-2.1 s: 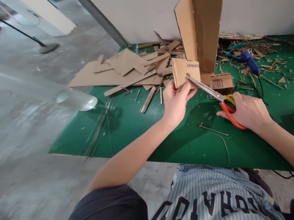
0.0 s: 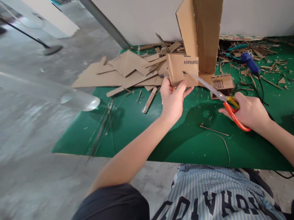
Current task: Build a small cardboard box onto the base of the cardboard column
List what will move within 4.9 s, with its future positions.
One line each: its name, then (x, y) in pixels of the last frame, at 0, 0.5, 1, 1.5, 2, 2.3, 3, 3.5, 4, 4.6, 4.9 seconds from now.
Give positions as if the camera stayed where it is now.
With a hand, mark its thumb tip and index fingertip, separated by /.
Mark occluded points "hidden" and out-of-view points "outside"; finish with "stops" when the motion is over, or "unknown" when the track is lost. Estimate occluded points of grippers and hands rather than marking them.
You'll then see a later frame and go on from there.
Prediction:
cardboard square with a hole: (183, 70) (182, 73) (182, 74) (183, 73) (185, 72) (188, 73) (191, 78) (190, 77) (189, 76) (183, 72) (184, 70)
left hand: (187, 82)/(180, 79) (188, 81)/(181, 77) (187, 81)/(181, 76) (186, 79)/(181, 74) (187, 81)/(181, 78) (184, 83)/(182, 78) (186, 86)/(184, 83) (183, 86)/(182, 82) (180, 83)/(183, 80) (184, 81)/(176, 76) (184, 81)/(177, 80)
right hand: (218, 110)/(234, 106) (217, 110)/(233, 106) (217, 112)/(233, 105) (216, 115)/(231, 103) (217, 113)/(231, 106) (217, 113)/(233, 111) (217, 113)/(235, 113) (217, 114)/(232, 113) (216, 114)/(235, 113) (216, 113)/(233, 113) (217, 117)/(231, 109)

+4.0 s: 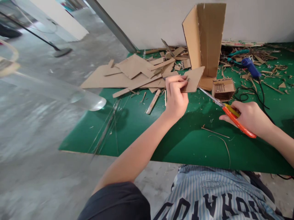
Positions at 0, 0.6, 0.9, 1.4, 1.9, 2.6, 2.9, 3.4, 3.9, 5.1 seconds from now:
cardboard square with a hole: (192, 80) (187, 75) (188, 74) (190, 75) (193, 77) (193, 83) (194, 84) (195, 85) (192, 80) (194, 81)
left hand: (184, 86)/(187, 83) (187, 84)/(180, 80) (188, 84)/(181, 83) (190, 84)/(182, 87) (191, 82)/(188, 86) (192, 84)/(192, 83) (190, 85)/(191, 84) (191, 85)/(192, 83) (189, 81)/(187, 81) (192, 85)/(189, 87)
right hand: (217, 116)/(236, 116) (218, 116)/(234, 115) (218, 119)/(232, 112) (217, 119)/(233, 109) (219, 118)/(237, 109) (223, 114)/(239, 107) stops

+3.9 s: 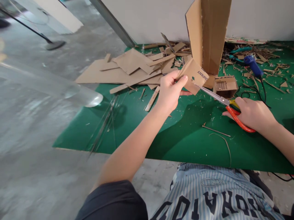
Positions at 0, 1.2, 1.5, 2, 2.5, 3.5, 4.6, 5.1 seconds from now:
red and yellow scissors: (226, 101) (228, 100) (227, 100) (227, 100) (227, 100) (239, 86) (257, 80) (257, 86)
cardboard square with a hole: (194, 76) (197, 77) (198, 78) (197, 77) (195, 74) (188, 79) (194, 82) (190, 97)
left hand: (191, 77)/(189, 78) (194, 82)/(190, 84) (195, 83)/(191, 84) (195, 80)/(190, 80) (191, 76)/(185, 82) (188, 82)/(183, 76) (194, 87)/(190, 79) (187, 97)/(183, 91)
right hand: (223, 113)/(238, 108) (224, 112)/(240, 107) (224, 111)/(239, 107) (224, 110)/(239, 108) (223, 111)/(240, 107) (233, 96)/(248, 98) (249, 88)/(267, 89) (261, 93)/(270, 92)

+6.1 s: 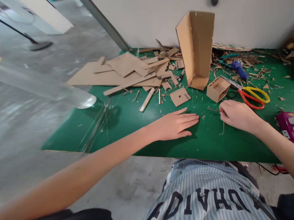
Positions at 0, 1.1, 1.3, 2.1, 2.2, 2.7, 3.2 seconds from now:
small cardboard box with barcode: (218, 89) (218, 89) (218, 89) (205, 89) (206, 93) (205, 92) (204, 90)
thin wooden stick: (216, 111) (216, 104) (211, 110) (212, 107) stops
black elastic cord: (232, 95) (232, 95) (232, 95) (232, 95) (232, 95) (223, 88) (216, 90)
left hand: (192, 134)/(200, 123) (163, 81)/(162, 67) (201, 91)/(202, 79) (203, 96)/(201, 83) (203, 98)/(203, 86) (207, 98)/(201, 81) (207, 101)/(199, 81)
right hand: (223, 112)/(224, 114) (220, 105)/(217, 106) (216, 109)/(214, 111) (227, 95)/(233, 100) (222, 100)/(226, 98) (230, 91)/(230, 90) (212, 85)/(210, 85)

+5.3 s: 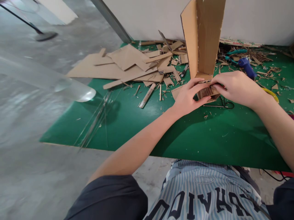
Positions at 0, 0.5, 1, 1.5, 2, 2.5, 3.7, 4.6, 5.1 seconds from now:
small cardboard box with barcode: (207, 92) (207, 92) (208, 93) (207, 89) (206, 88) (206, 86) (204, 84) (208, 79) (208, 80)
black elastic cord: hidden hidden (222, 100) (211, 83) (209, 77) (208, 71) (205, 70) (206, 70) (207, 71)
left hand: (209, 99)/(210, 86) (209, 99)/(210, 87) (208, 97)/(210, 87) (207, 92)/(206, 85) (202, 80)/(201, 85) (200, 79)/(203, 78) (197, 76)/(198, 80) (201, 84)/(200, 76) (201, 85)/(200, 80)

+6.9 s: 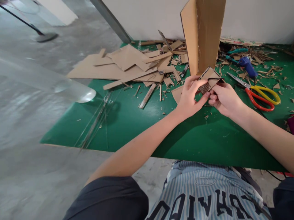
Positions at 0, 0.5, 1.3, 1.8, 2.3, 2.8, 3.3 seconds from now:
small cardboard box with barcode: (209, 80) (209, 78) (202, 81) (206, 85) (205, 87) (208, 89) (209, 89)
black elastic cord: (214, 79) (211, 76) (208, 78) (208, 80) (210, 81) (213, 96) (212, 97)
left hand: (208, 94)/(208, 83) (206, 91)/(204, 79) (202, 89)/(203, 77) (202, 81)/(207, 79) (202, 77)/(204, 82) (205, 79)/(211, 80) (207, 81)/(210, 82)
right hand: (207, 89)/(211, 87) (208, 87)/(212, 88) (211, 86)/(211, 87) (210, 89)/(209, 86) (207, 85)/(208, 89) (219, 84)/(217, 86) (219, 82)/(216, 85)

